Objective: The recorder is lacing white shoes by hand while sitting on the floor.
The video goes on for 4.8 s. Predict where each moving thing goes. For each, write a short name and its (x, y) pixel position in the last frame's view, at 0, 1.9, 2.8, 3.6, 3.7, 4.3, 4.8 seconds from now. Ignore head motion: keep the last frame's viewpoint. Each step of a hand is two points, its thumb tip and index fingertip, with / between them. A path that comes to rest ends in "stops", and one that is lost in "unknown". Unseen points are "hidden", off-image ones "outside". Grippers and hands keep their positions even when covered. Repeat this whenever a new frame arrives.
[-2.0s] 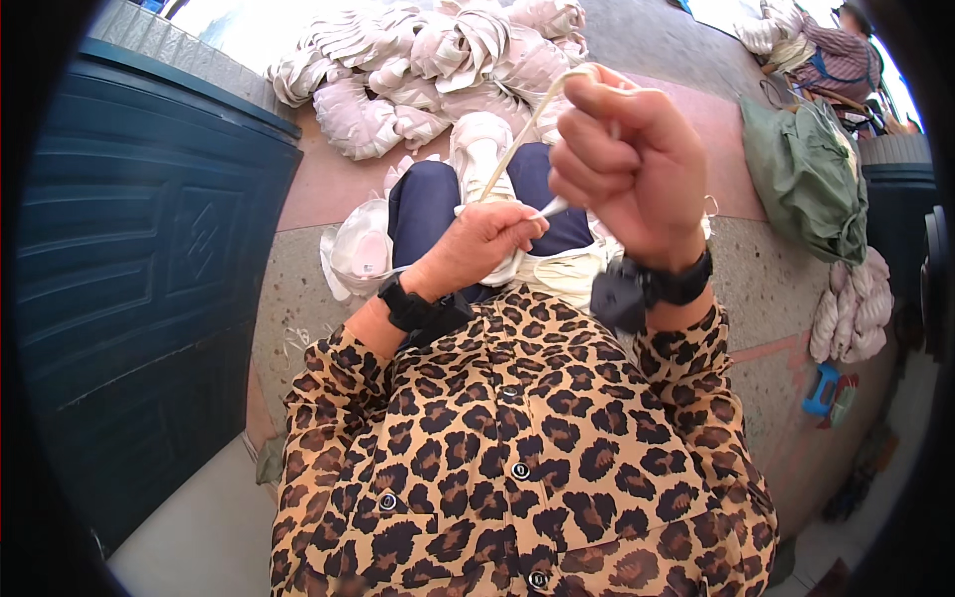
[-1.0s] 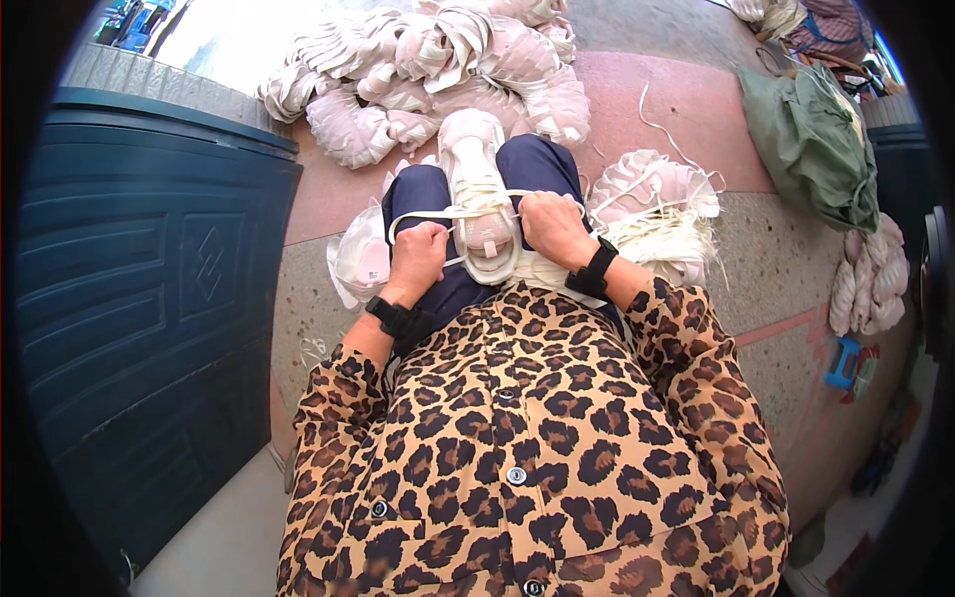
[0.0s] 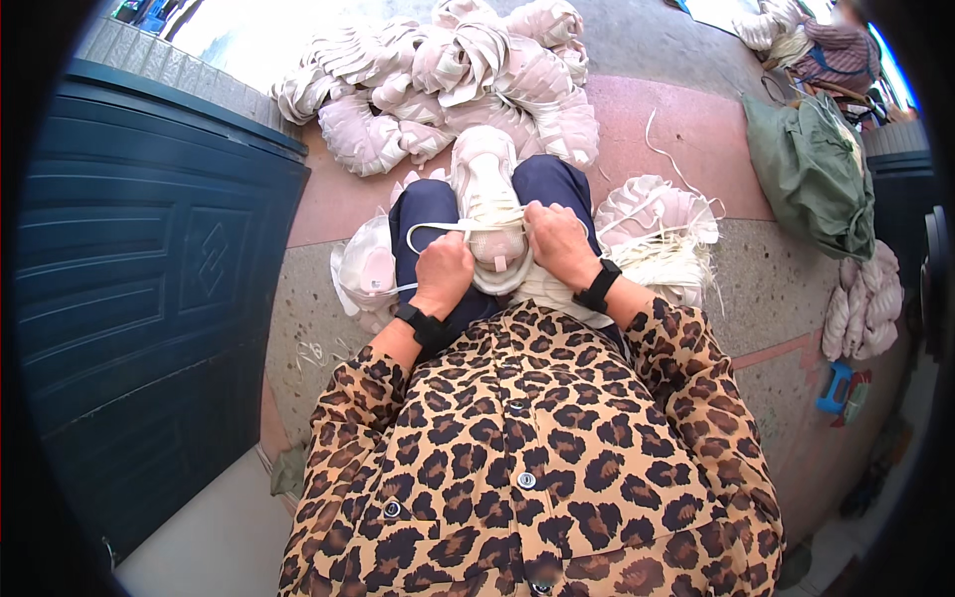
white and pink shoe upper: (366, 266) (349, 274) (460, 201) (495, 206) stops
white flat shoelace: hidden (588, 240) hidden hidden hidden (561, 277) (569, 234)
left hand: (470, 244)/(461, 242) (357, 315)/(359, 310) (390, 275)/(399, 268) (456, 292)/(450, 266) (485, 296)/(487, 264) (500, 294)/(502, 276) (508, 292)/(516, 283)
right hand: (532, 229)/(533, 225) (585, 251)/(574, 228) (486, 187)/(485, 197) (536, 176)/(526, 178) (541, 178)/(533, 182) (558, 241)/(543, 254) (547, 243)/(553, 235)

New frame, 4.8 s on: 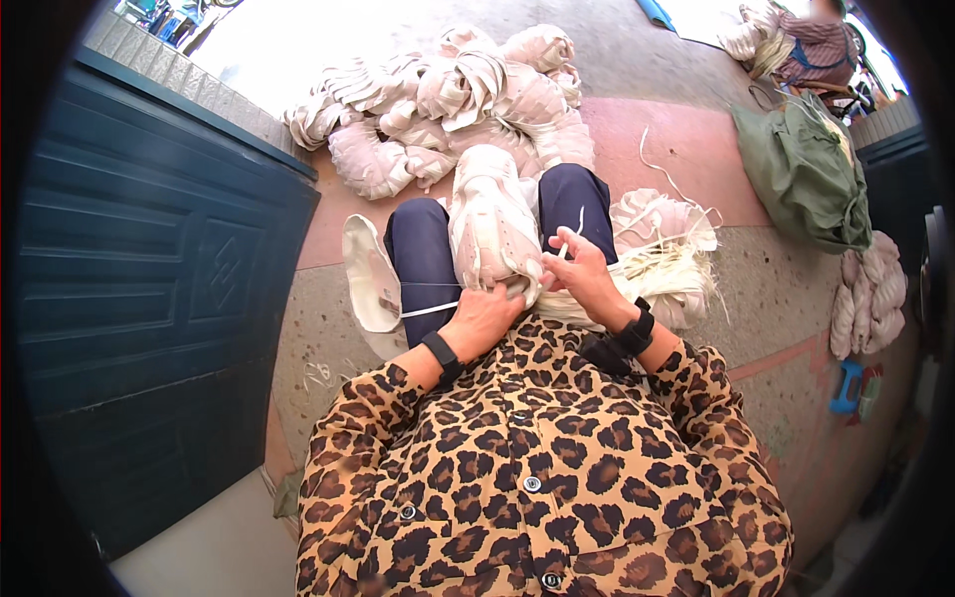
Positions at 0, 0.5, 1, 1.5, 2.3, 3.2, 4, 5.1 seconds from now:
white flat shoelace: (564, 249) (534, 228) (526, 229) (581, 262) (529, 205) (535, 238) (497, 218) (479, 213)
left hand: (508, 308)/(516, 299) (510, 298)/(514, 290) (476, 297)/(468, 294) (499, 292)/(490, 294) (524, 284)/(518, 278) (490, 221)/(484, 216) (490, 218)/(486, 219) (363, 206)/(365, 201)
right hand: (543, 259)/(549, 251) (526, 257)/(532, 247) (543, 251)/(534, 235) (514, 270)/(513, 267) (547, 208)/(540, 202) (547, 243)/(550, 239) (508, 214)/(512, 216) (537, 226)/(542, 210)

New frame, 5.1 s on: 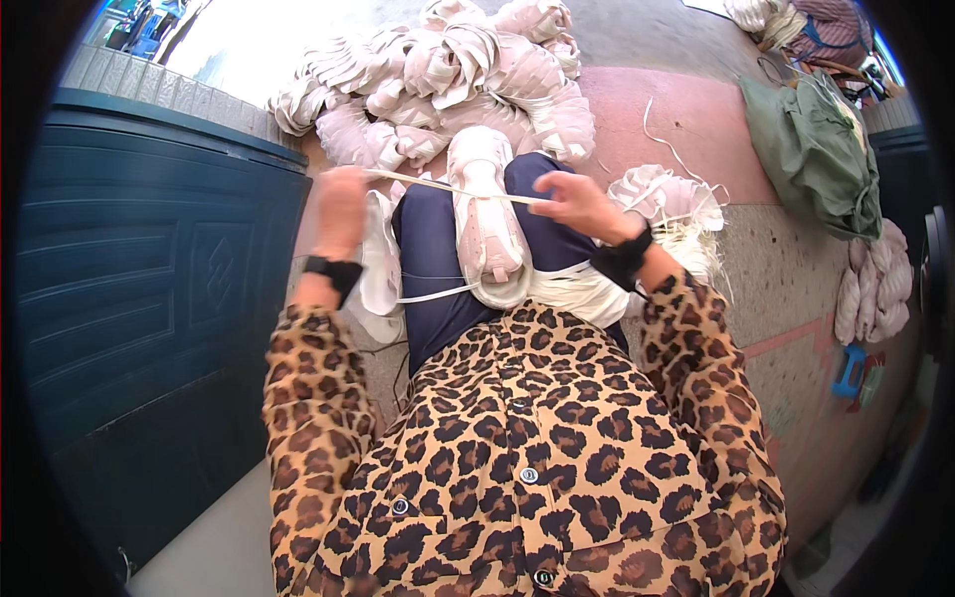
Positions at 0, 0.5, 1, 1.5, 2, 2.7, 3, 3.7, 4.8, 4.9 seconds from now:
white flat shoelace: (475, 194) (485, 198) (487, 198) (525, 183) (531, 186) (484, 203) stops
left hand: (354, 191)/(356, 187) (140, 342)/(143, 341) (437, 222)/(441, 221) (457, 207)/(452, 212) (463, 207)/(459, 209) (475, 224)/(462, 214) (468, 223)/(459, 216) (473, 224)/(467, 215) (476, 218)/(475, 207) (476, 217)/(477, 206)
right hand: (536, 207)/(542, 190) (851, 210)/(845, 201) (554, 193)/(537, 166) (797, 97)/(785, 78) (793, 100)/(783, 86) (516, 201)/(512, 201) (502, 201)/(508, 198) (522, 211)/(523, 202) (514, 221)/(513, 215) (517, 220)/(516, 214)

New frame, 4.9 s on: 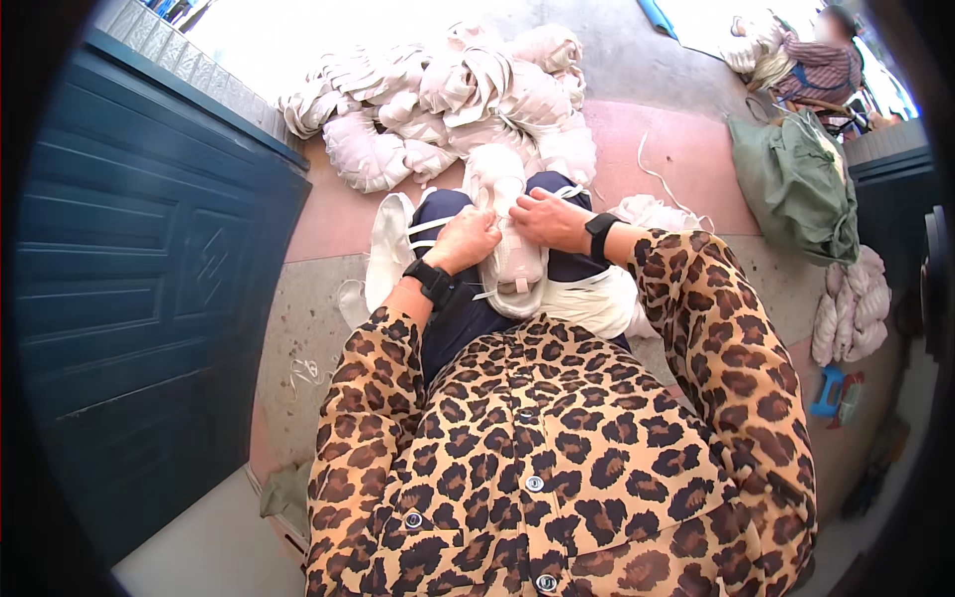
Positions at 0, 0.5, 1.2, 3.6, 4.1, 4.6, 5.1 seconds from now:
white flat shoelace: (500, 216) (499, 217) (519, 213) (594, 156) (569, 162) (549, 196) (502, 225)
left hand: (493, 228)/(492, 218) (490, 230)/(491, 218) (497, 248)/(504, 231) (537, 197)/(537, 185) (515, 181)/(514, 168) (213, 182)/(205, 206) (437, 227)/(443, 239)
right hand: (532, 233)/(530, 228) (508, 227)/(513, 227) (526, 255)/(530, 255) unknown

